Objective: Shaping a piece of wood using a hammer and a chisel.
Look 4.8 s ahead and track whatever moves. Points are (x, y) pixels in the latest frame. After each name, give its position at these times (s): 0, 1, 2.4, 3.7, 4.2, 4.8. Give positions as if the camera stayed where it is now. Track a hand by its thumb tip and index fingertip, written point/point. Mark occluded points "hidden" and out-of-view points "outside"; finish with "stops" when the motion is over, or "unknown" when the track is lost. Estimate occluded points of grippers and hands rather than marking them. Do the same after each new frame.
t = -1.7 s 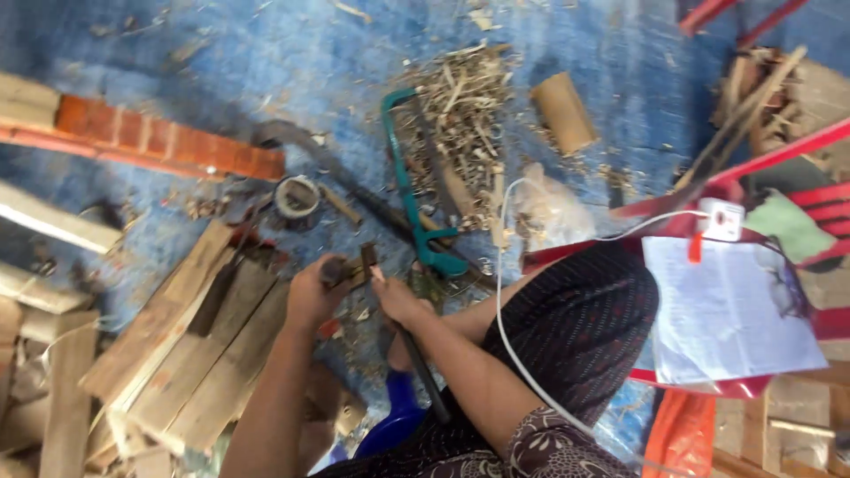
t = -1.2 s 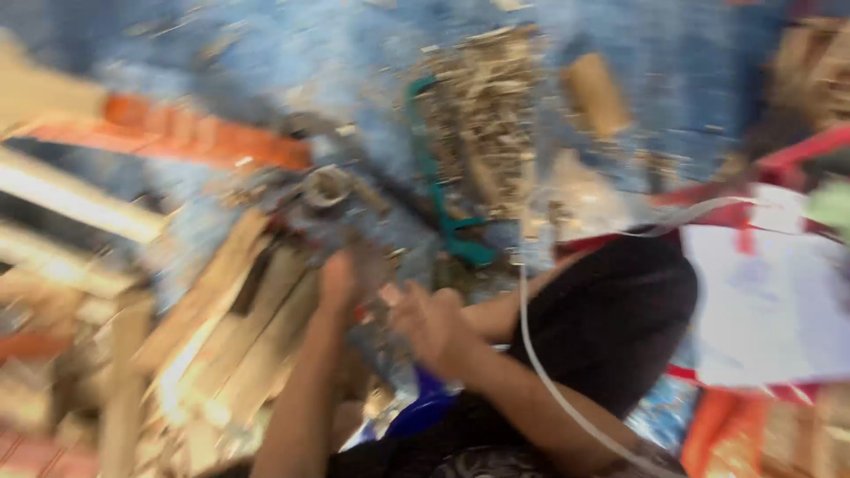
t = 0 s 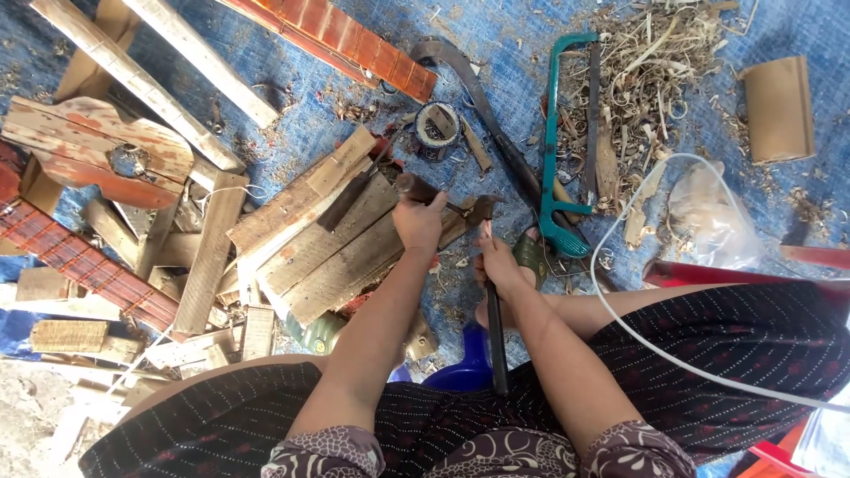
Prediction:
wooden-handled chisel: (425, 193) (459, 204) (426, 211) (399, 175) (438, 205) (450, 211)
left hand: (444, 195)/(429, 201) (471, 212)/(473, 194) (443, 218)/(440, 197) (423, 183)/(414, 179) (462, 204)/(435, 205) (475, 214)/(451, 203)

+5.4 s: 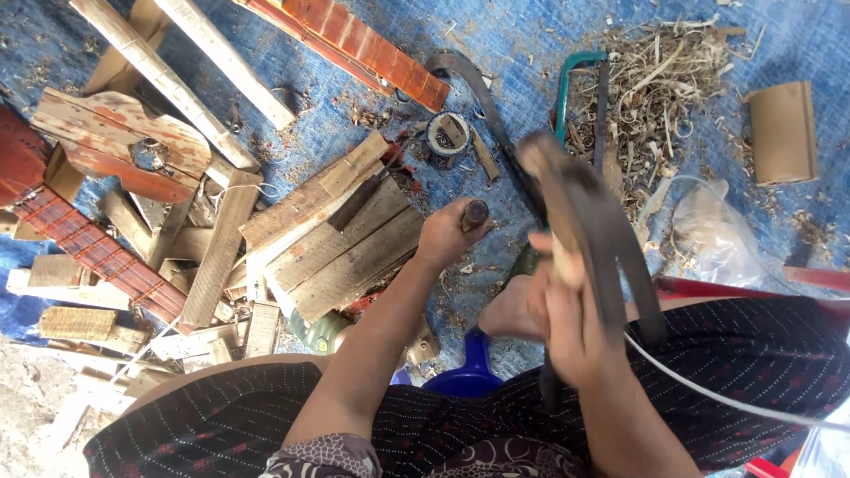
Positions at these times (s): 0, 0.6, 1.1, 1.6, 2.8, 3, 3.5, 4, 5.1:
claw hammer with black grip: (566, 272) (540, 294) (510, 307) (508, 308) (507, 315) (503, 321) (482, 300) stops
wooden-handled chisel: (473, 216) (472, 215) (448, 220) (469, 291) (370, 195) (261, 252) (200, 310) (218, 320) (226, 313)
left hand: (489, 223)/(482, 205) (486, 226)/(466, 212) (467, 228)/(447, 215) (474, 277)/(476, 267) (408, 217)/(403, 221) (319, 263)/(317, 271) (259, 315)/(239, 277) (268, 322)/(256, 285) (280, 320)/(262, 275)
right hand: (547, 267)/(527, 254) (553, 251)/(524, 244) (485, 253)/(476, 269) (474, 254)/(478, 270) (491, 270)/(505, 260) (495, 286)/(506, 263) (460, 221)/(450, 194) (460, 218)/(450, 199) (471, 194)/(468, 188)

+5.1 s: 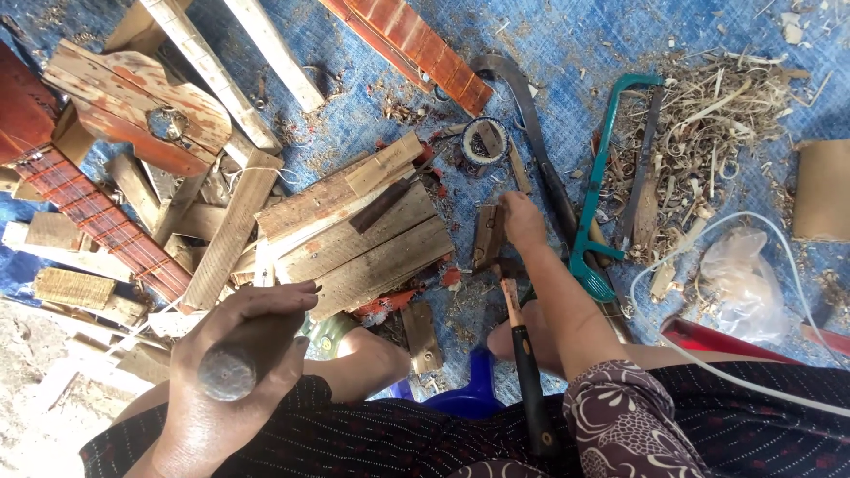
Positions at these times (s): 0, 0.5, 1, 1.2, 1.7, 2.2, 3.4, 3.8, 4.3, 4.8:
claw hammer with black grip: (521, 340) (521, 340) (579, 397) (598, 426) (584, 409) (576, 407) (576, 404) (576, 406) outside (610, 475)
wooden-handled chisel: (255, 345) (294, 348) (497, 219) (486, 212) (469, 211) (469, 213) (473, 221) (471, 222) (499, 235) (494, 240)
left hand: (312, 356)/(298, 305) (350, 353)/(343, 304) (507, 232)/(504, 219) (502, 225)/(496, 206) (488, 213)/(474, 204) (481, 227)/(473, 212) (487, 228)/(471, 215) (485, 228)/(471, 217) (505, 242)/(498, 228) (501, 238)/(493, 240)
right hand: (502, 205)/(499, 198) (502, 264)/(517, 242) (544, 314)/(551, 284) (567, 349)/(568, 312) (546, 341)/(555, 305) (540, 338)/(548, 303) (539, 338)/(550, 302) (540, 338)/(552, 303) (575, 351)/(557, 334) (571, 337)/(571, 285)

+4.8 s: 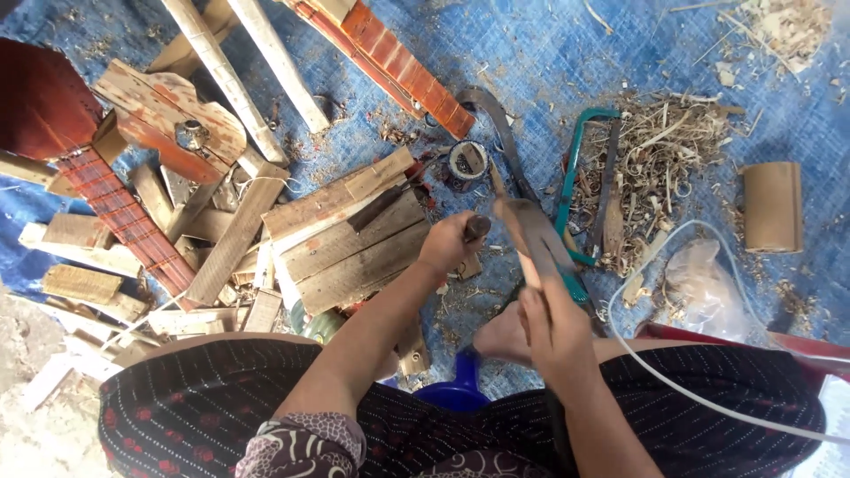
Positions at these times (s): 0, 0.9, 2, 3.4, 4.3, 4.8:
claw hammer with black grip: (545, 319) (543, 327) (516, 314) (516, 315) (554, 300) (540, 296)
wooden-handled chisel: (475, 230) (470, 222) (455, 211) (474, 224) (492, 230) (492, 227)
small wooden block with carved holes: (469, 259) (492, 238) stops
left hand: (482, 229)/(475, 229) (485, 230)/(468, 221) (463, 224)/(468, 208) (475, 233)/(485, 218) (487, 243)/(496, 230) (489, 241)/(497, 224)
right hand: (538, 292)/(537, 249) (529, 272)/(534, 252) (511, 266)/(516, 258) (508, 267)/(515, 257) (534, 279)/(536, 229) (527, 293)/(532, 261)

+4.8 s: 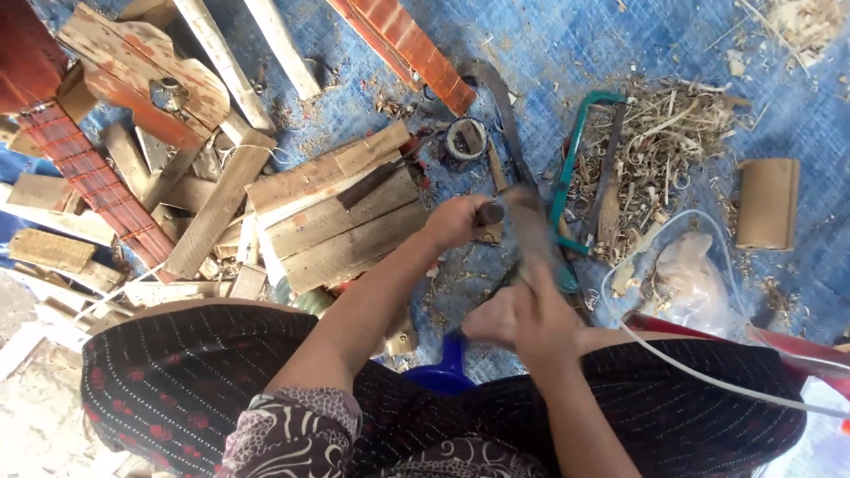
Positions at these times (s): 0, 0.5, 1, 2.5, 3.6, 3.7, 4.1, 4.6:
claw hammer with black grip: (537, 292) (546, 318) (480, 307) (477, 303) (514, 288) (545, 283) (516, 307) (514, 300)
wooden-handled chisel: (487, 215) (469, 202) (463, 193) (466, 190) (471, 207) (472, 208) (471, 219) (466, 206)
small wooden block with carved holes: (489, 234) (478, 229) (466, 223) (480, 207) stops
left hand: (484, 229)/(493, 212) (482, 219)/(460, 204) (478, 202)/(456, 198) (475, 203)/(472, 189) (477, 218)/(468, 203) (478, 220)/(467, 203) (480, 227)/(471, 212) (477, 219)/(472, 203)
right hand: (523, 289)/(530, 255) (539, 270)/(546, 244) (474, 257)/(479, 251) (471, 257)/(478, 250) (520, 238)/(524, 221) (548, 255)/(552, 224) (520, 262)/(517, 243) (503, 256)/(507, 229)

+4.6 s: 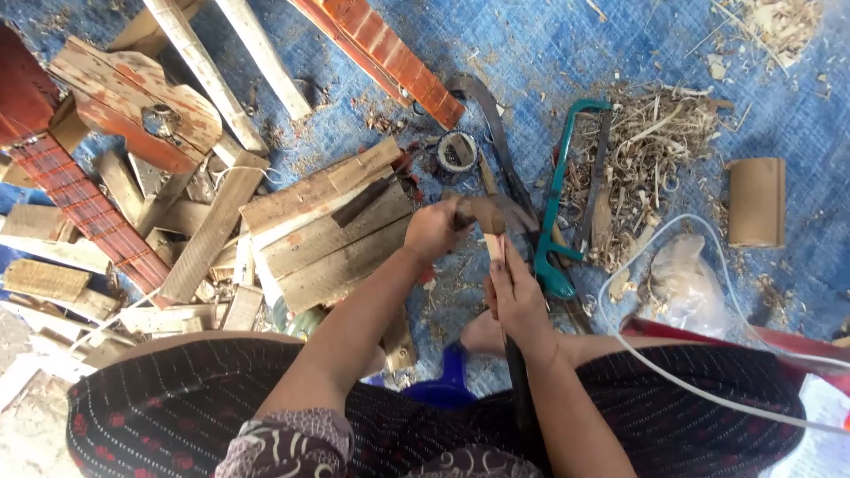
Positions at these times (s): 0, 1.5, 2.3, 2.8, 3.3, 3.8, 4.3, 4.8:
claw hammer with black grip: (509, 312) (502, 316) (498, 316) (499, 316) (499, 316) (499, 315) (498, 315) (540, 299)
wooden-handled chisel: (458, 219) (469, 303) (442, 195) (459, 221) (462, 222) (466, 222) (470, 226) (481, 236)
left hand: (470, 231)/(464, 216) (469, 311)/(478, 311) (452, 215)/(447, 191) (465, 236)/(463, 213) (463, 233)/(471, 213) (465, 232)/(474, 218) (470, 241)/(476, 219) (475, 250)/(486, 235)
right hand: (496, 269)/(499, 241) (486, 264)/(494, 255) (491, 266)/(498, 260) (492, 266)/(498, 259) (491, 267)/(498, 261) (490, 266)/(498, 260) (488, 266)/(497, 260) (523, 303)/(523, 282)

